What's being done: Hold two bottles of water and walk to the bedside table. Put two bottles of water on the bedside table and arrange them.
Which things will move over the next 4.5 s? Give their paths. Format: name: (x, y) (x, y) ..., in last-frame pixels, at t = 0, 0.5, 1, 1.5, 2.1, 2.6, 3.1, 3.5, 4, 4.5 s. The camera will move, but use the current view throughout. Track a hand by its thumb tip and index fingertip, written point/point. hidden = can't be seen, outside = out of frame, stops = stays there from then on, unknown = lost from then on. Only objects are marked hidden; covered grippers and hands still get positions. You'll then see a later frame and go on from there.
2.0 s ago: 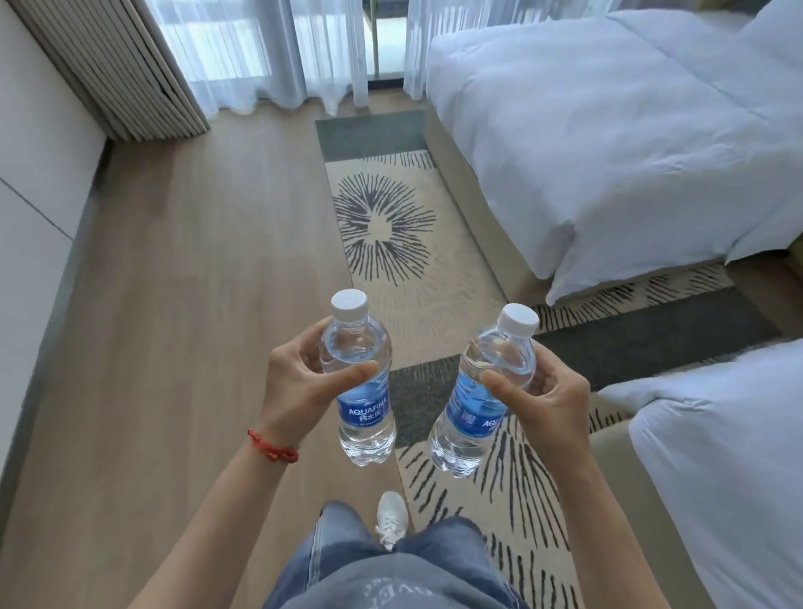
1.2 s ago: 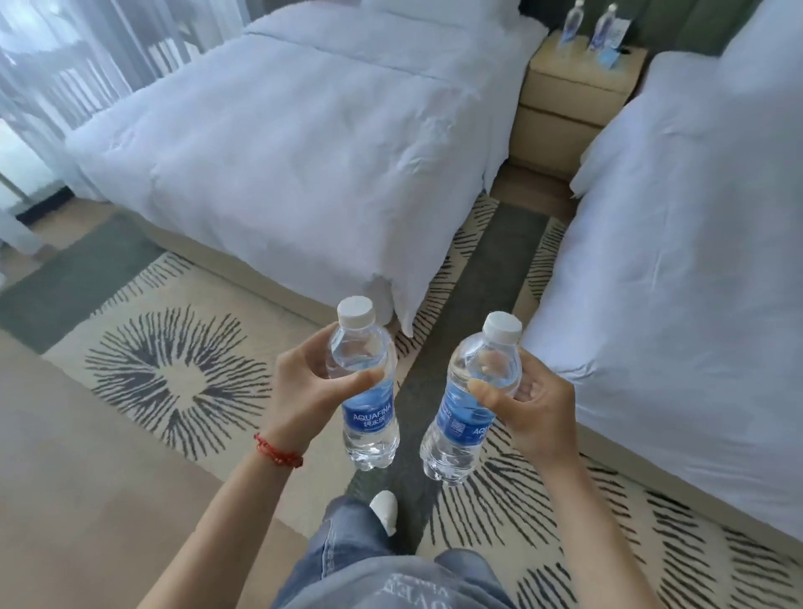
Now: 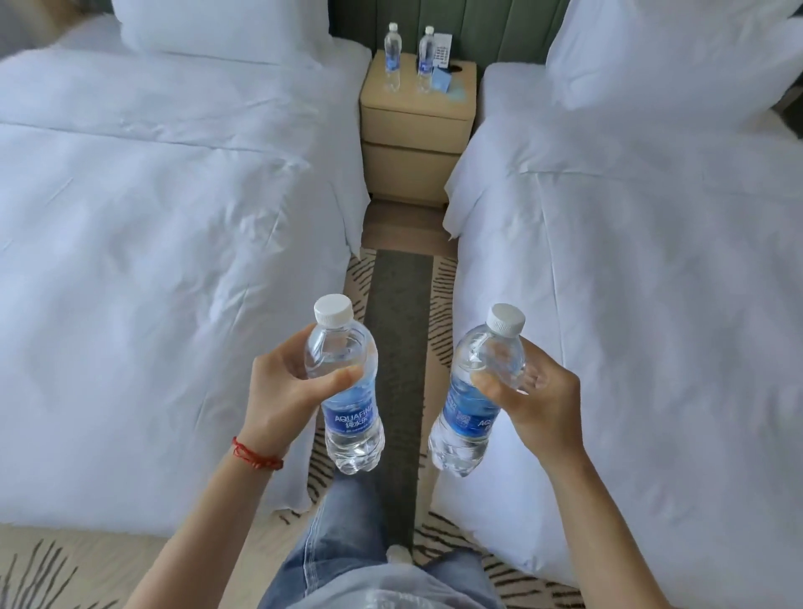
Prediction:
clear water bottle with blue label: (346, 389) (343, 163) (377, 78) (393, 23) outside (404, 38) (401, 55) (398, 63) stops
clear water bottle with blue label: (477, 392) (429, 190) (439, 88) (444, 33) (435, 6) (437, 35) (427, 55) (426, 64) stops
left hand: (359, 371)/(351, 335) (355, 138)/(353, 123) (387, 53)/(383, 49) (401, 3)/outside outside (414, 29)/(402, 22) (409, 46)/(398, 42) (407, 54)/(396, 49) (405, 57)/(394, 50) (401, 27)/(389, 29)
right hand: (478, 377)/(486, 338) (424, 161)/(442, 153) (438, 62)/(448, 58) (442, 15)/(450, 7) outside (429, 27)/(438, 20) (419, 47)/(429, 43) (417, 56)/(428, 52) (418, 58)/(428, 54) (428, 28)/(434, 29)

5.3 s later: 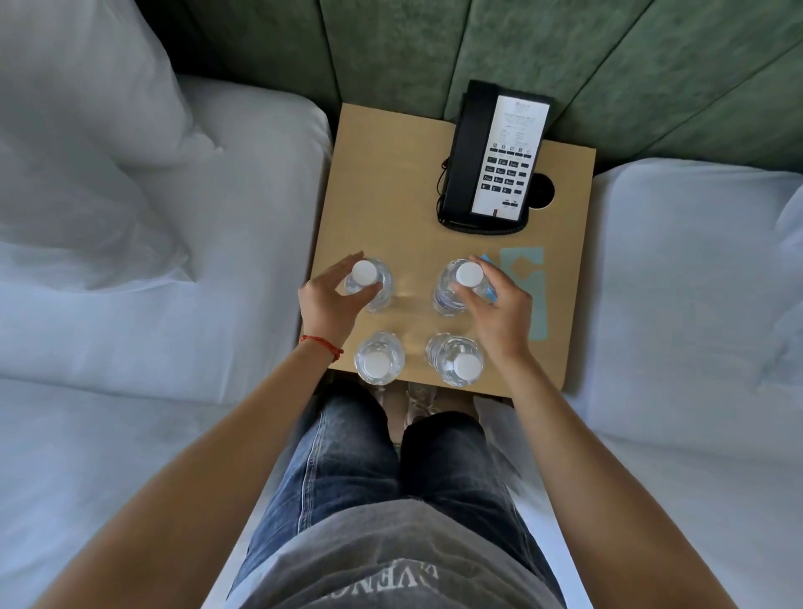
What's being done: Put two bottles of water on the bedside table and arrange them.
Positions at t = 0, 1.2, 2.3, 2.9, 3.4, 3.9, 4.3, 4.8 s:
clear water bottle with blue label: (370, 284) (379, 117) (375, 119) (374, 121) (374, 122) (377, 125) (381, 116) (386, 102)
clear water bottle with blue label: (458, 286) (436, 124) (436, 126) (436, 126) (437, 128) (437, 130) (432, 122) (433, 96)
left hand: (376, 284)/(360, 256) (384, 91)/(372, 68) (377, 104)/(378, 69) (378, 107)/(367, 72) (388, 104)/(360, 75) (387, 111)/(362, 78) (387, 105)/(374, 68) (389, 90)/(377, 52)
right hand: (452, 283)/(468, 262) (432, 91)/(444, 77) (425, 96)/(443, 83) (426, 99)/(442, 87) (424, 99)/(442, 85) (420, 112)/(447, 85) (416, 104)/(438, 78) (413, 70)/(442, 51)

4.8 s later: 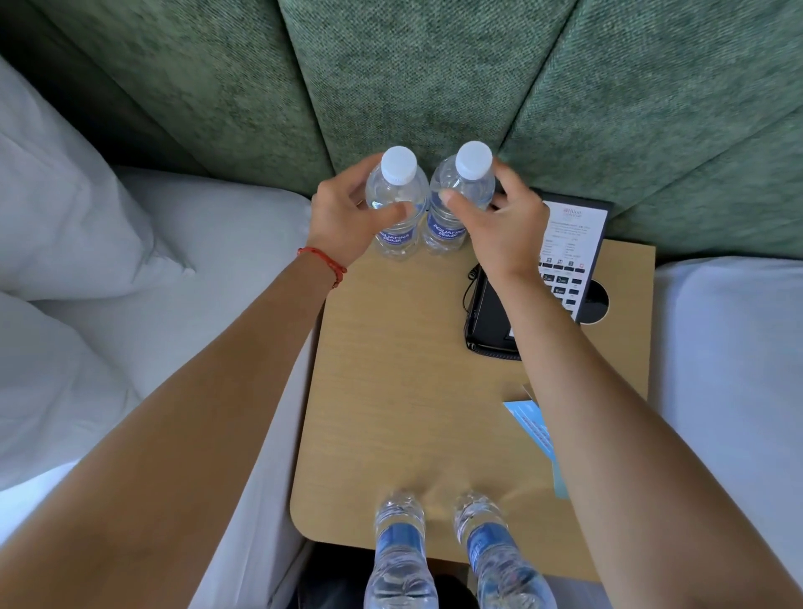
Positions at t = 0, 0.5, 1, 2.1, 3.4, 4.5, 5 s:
clear water bottle with blue label: (400, 560) (400, 560) (400, 560) (391, 515) (386, 420) (382, 251) (382, 258)
clear water bottle with blue label: (502, 561) (502, 561) (502, 561) (493, 520) (475, 446) (461, 256) (458, 271)
clear water bottle with blue label: (398, 203) (399, 194) (400, 180) stops
left hand: (407, 213)/(390, 163) (404, 206)/(389, 157) (392, 245)/(356, 209) outside/(402, 583) (391, 461)/(386, 431) (389, 256)/(380, 218) (381, 275)/(374, 230)
right hand: (440, 193)/(477, 163) (443, 196)/(480, 171) (459, 248)/(505, 207) outside/(522, 583) (481, 488)/(486, 462) (455, 253)/(468, 223) (444, 281)/(466, 247)

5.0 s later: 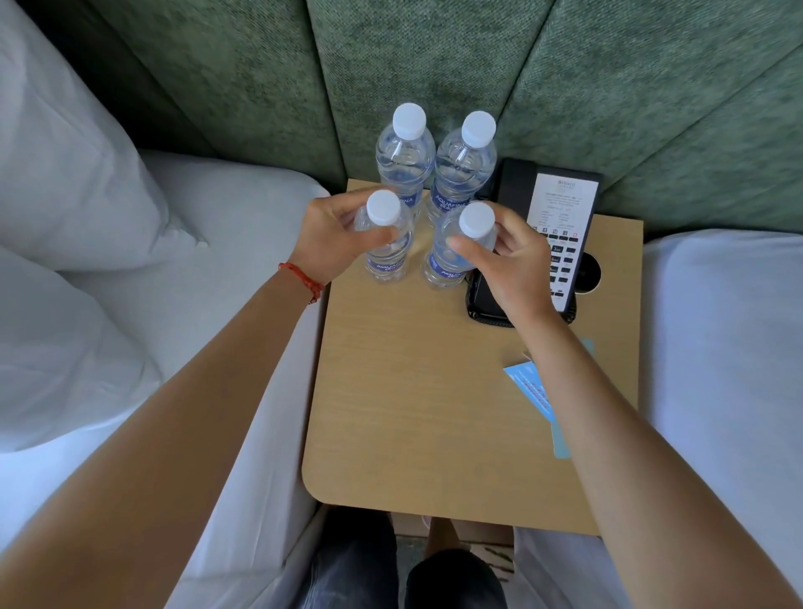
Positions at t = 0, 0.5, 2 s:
clear water bottle with blue label: (385, 235) (385, 233) (400, 218)
clear water bottle with blue label: (459, 244) (459, 246) (460, 222)
right hand: (450, 239)/(470, 207) (451, 251)/(474, 214) (451, 241)/(485, 197)

